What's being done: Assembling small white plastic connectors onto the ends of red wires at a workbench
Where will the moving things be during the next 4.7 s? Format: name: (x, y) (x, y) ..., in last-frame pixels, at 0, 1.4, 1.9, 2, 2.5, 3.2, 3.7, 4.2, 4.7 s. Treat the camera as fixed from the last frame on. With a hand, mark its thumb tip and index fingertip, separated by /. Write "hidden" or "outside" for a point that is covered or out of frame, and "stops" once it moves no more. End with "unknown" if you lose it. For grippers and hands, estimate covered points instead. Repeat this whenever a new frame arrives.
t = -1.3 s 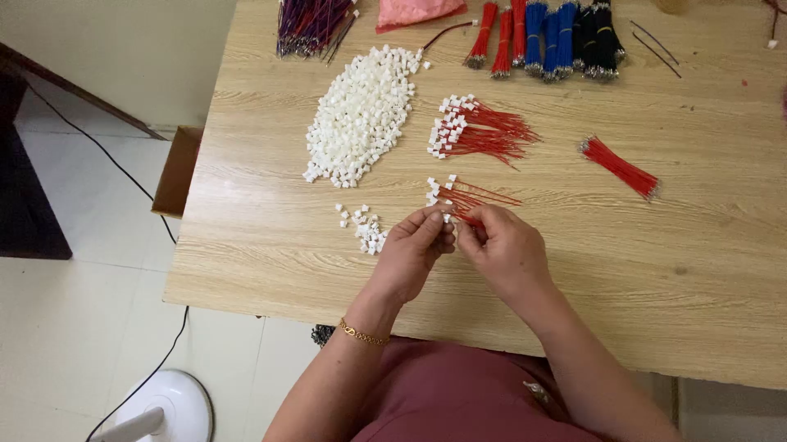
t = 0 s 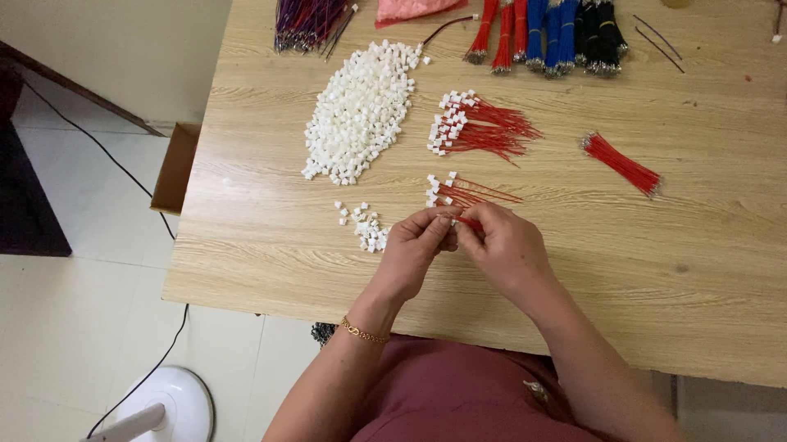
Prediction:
left hand: (447, 216)/(458, 210) (376, 211)/(372, 209) (399, 239)/(395, 234) (403, 237)/(400, 233) (444, 221)/(445, 212) (432, 214)/(440, 202) (434, 214)/(441, 205) (442, 214)/(447, 207) (345, 209)/(340, 202)
right hand: (461, 227)/(465, 223) (462, 212)/(461, 204) (459, 217)/(458, 210) (462, 216)/(460, 212) (452, 225)/(451, 220) (455, 225)/(457, 224) (455, 226)/(463, 229) (452, 220)/(457, 220) (463, 200)/(465, 204)

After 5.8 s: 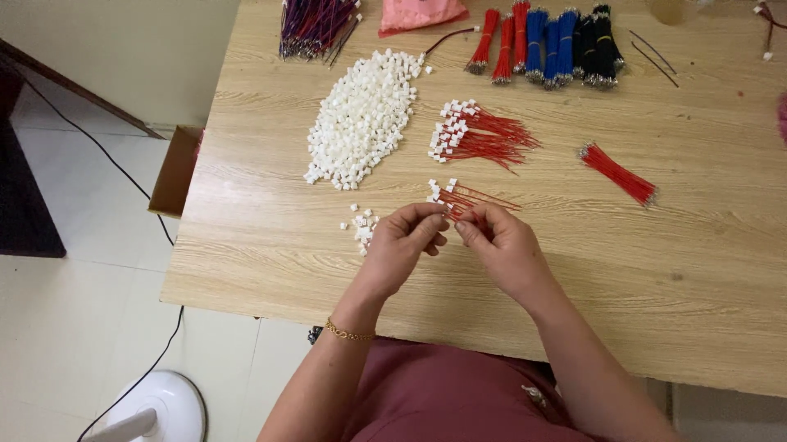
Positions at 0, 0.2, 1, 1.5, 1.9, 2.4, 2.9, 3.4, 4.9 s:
small white connector: (353, 207) (353, 207) (353, 207) (353, 207) (353, 207) (353, 207) hidden hidden (441, 216)
left hand: (439, 219)/(445, 210) (440, 219)/(446, 214) (436, 222)/(445, 208) (442, 229)/(444, 213) (443, 230)/(446, 215) (443, 229)/(447, 212) (355, 210)/(347, 205) (413, 217)/(415, 203) (436, 219)/(443, 208)
right hand: (460, 226)/(461, 221) (458, 226)/(457, 220) (461, 225)/(462, 221) (458, 231)/(460, 229) (458, 230)/(462, 229) (451, 232)/(456, 230) (472, 205)/(472, 210) (459, 219)/(460, 226) (464, 225)/(461, 230)

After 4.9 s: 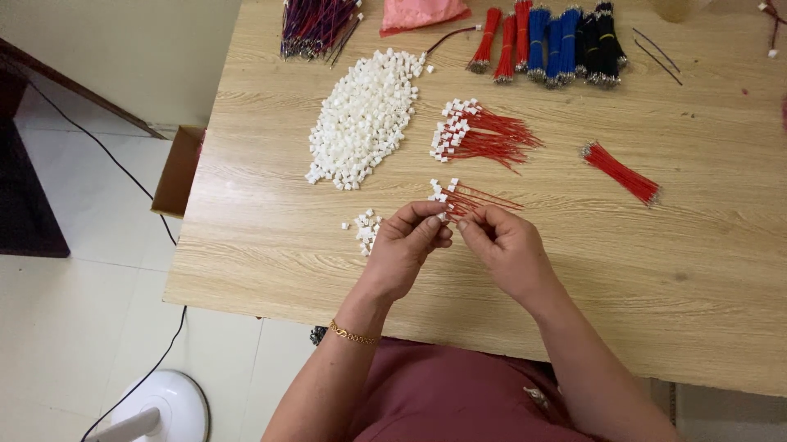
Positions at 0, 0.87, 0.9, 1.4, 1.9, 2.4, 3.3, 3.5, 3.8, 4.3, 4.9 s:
thin bunch of bare red wires: (475, 220) (474, 223) (474, 223) (472, 224) hidden hidden (472, 225) (471, 226) (473, 231) (468, 236) hidden
small white connector: (344, 226) (344, 226) (344, 226) (344, 226) hidden hidden (437, 220) (441, 222) (444, 225) (446, 231) hidden
left hand: (437, 219)/(444, 208) (440, 222)/(447, 211) (440, 222)/(447, 211) (445, 223)/(450, 211) (370, 204)/(360, 196) (348, 230)/(344, 217) (431, 223)/(436, 209) (433, 224)/(440, 212) (437, 227)/(444, 215) (439, 226)/(446, 218) (441, 230)/(446, 222)
right hand: (465, 225)/(462, 230) (460, 226)/(463, 233) (460, 225)/(463, 232) (455, 226)/(457, 232) (473, 209)/(470, 207) (462, 215)/(463, 217) (456, 226)/(457, 228) (454, 230)/(458, 231) (458, 230)/(461, 232) (457, 233)/(458, 238) (450, 234)/(452, 234)

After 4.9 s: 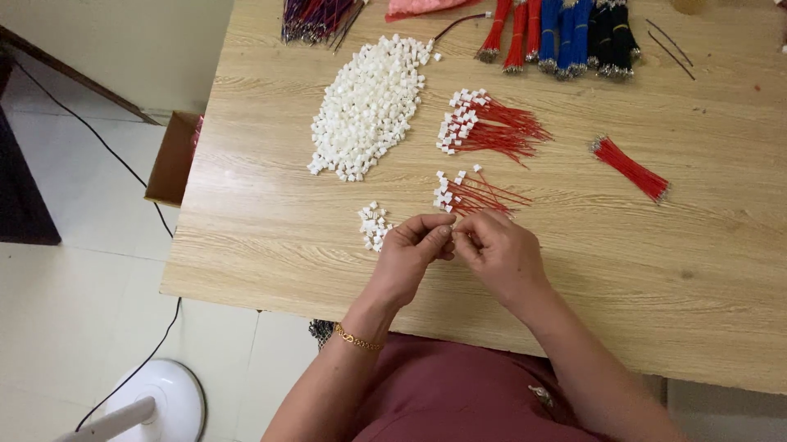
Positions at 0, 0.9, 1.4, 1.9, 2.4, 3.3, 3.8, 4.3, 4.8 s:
small bunch of red wires with white connectors: (470, 195) (470, 195) (470, 195) (470, 195) (470, 195) (470, 195) (464, 195) (488, 163) (481, 154)
small white connector: hidden hidden (431, 215) (438, 226) (444, 225) (449, 224) (445, 207) hidden hidden
left hand: (448, 228)/(452, 219) (381, 216)/(378, 213) (430, 218)/(435, 202) (436, 226)/(438, 219) (434, 222)/(442, 212) (447, 227)/(452, 214) (440, 213)/(447, 203) (444, 213)/(455, 201) (437, 224)/(447, 212)
right hand: (458, 233)/(460, 234) (461, 202)/(461, 190) (450, 225)/(459, 221) (449, 228)/(445, 222) (459, 233)/(460, 230) (468, 226)/(465, 227) (461, 219)/(470, 200) (500, 170)/(487, 156) (590, 155)/(621, 137)

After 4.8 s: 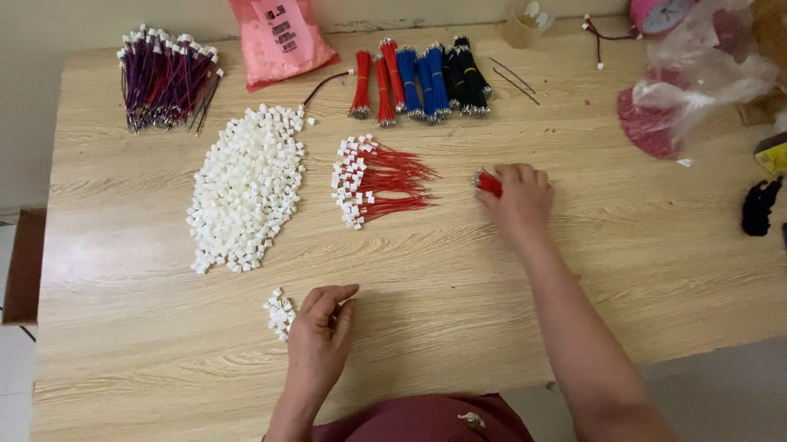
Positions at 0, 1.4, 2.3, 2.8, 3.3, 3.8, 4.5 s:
thick bundle of red wires: (504, 193) (500, 216) (423, 265) (384, 319) (396, 303) (381, 289) (381, 301)
left hand: (349, 304)/(356, 289) (352, 339)/(361, 325) (350, 342)/(358, 330) (320, 323)/(325, 274) (262, 310)/(261, 297) (309, 312)/(304, 307) (337, 317)/(337, 301)
right hand: (477, 191)/(498, 169) (482, 215)/(495, 221) (414, 262)/(408, 262) (371, 328)/(370, 327) (384, 315)/(383, 310) (361, 300)/(363, 299) (362, 314)/(363, 307)

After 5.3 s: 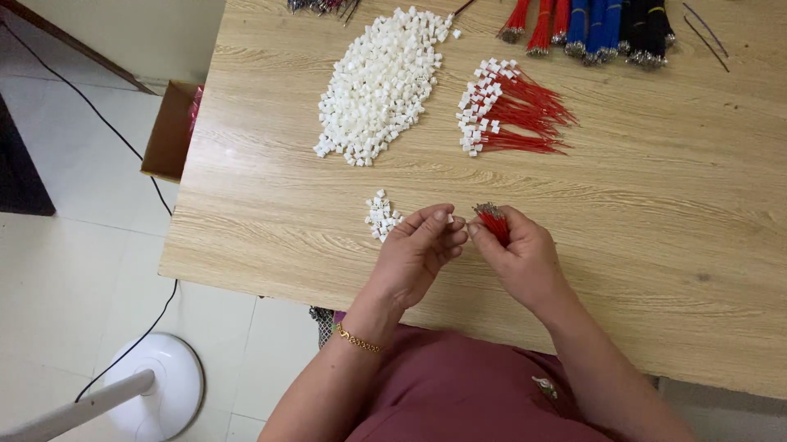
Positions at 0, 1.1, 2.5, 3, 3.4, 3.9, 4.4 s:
thick bundle of red wires: (496, 226) (494, 231) (529, 191) (490, 207) (486, 218) (496, 218) (495, 225)
small white connector: (450, 219) (456, 222) (443, 195) stops
single red wire: (470, 223) (474, 227) (471, 199) stops
left hand: (441, 214)/(451, 209) (448, 213)/(455, 211) (409, 185)/(401, 171) (389, 191)/(391, 184) (467, 221)/(464, 210) (462, 222)/(462, 211) (454, 224)/(457, 207)
right hand: (474, 227)/(475, 227) (471, 230)/(480, 235) (519, 186)/(519, 185) (477, 204)/(478, 221) (470, 216)/(475, 233) (475, 219)/(474, 219) (468, 223)/(479, 228)

